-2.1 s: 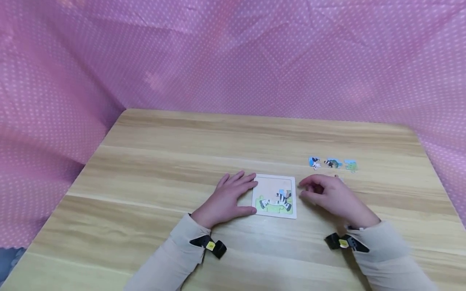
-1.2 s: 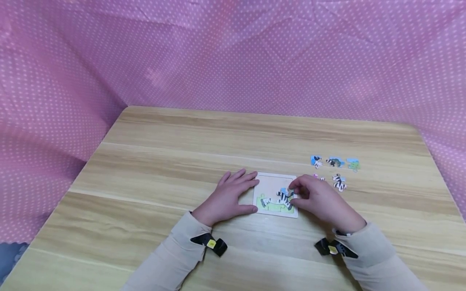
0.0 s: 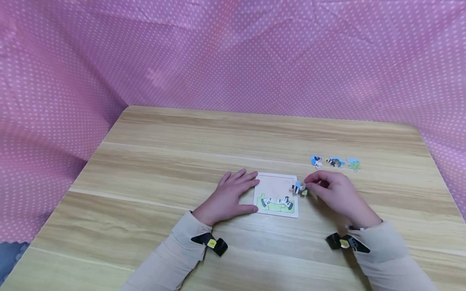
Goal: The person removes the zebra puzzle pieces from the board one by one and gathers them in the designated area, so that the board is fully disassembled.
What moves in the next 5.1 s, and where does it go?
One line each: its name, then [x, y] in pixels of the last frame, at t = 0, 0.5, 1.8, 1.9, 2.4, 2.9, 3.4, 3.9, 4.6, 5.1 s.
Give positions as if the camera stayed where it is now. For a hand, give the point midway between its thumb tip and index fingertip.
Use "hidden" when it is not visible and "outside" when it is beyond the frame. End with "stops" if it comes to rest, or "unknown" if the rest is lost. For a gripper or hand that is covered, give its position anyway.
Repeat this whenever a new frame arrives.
blue and green zebra tail puzzle piece: [299, 189] [322, 184] [359, 183] stops
right hand: [303, 184] [325, 179] [359, 175] [359, 175] [354, 173] [324, 174] [286, 188] [265, 198] stops

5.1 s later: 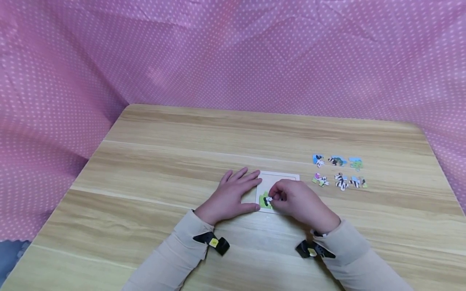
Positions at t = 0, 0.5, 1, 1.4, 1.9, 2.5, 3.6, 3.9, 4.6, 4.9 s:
green zebra front hoof corner puzzle piece: [267, 201] [267, 201] [280, 200] [294, 203] [318, 204] [324, 203] stops
right hand: [267, 201] [268, 200] [282, 199] [297, 201] [318, 201] [324, 199] [278, 205] [278, 206] [281, 202] [283, 202]

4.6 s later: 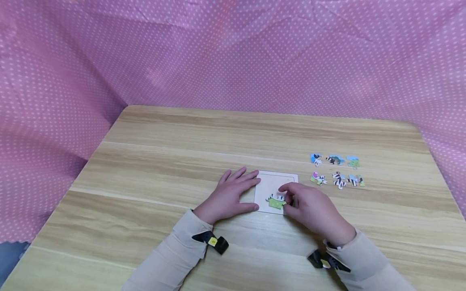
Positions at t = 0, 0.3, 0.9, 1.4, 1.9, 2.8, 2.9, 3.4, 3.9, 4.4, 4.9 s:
green zebra belly edge puzzle piece: [276, 200] [276, 201] [290, 200] [312, 202] [334, 202] [343, 201] stops
right hand: [278, 200] [280, 200] [295, 200] [317, 201] [338, 201] [348, 199] [346, 199] [315, 200] [288, 203] [288, 204] [293, 201]

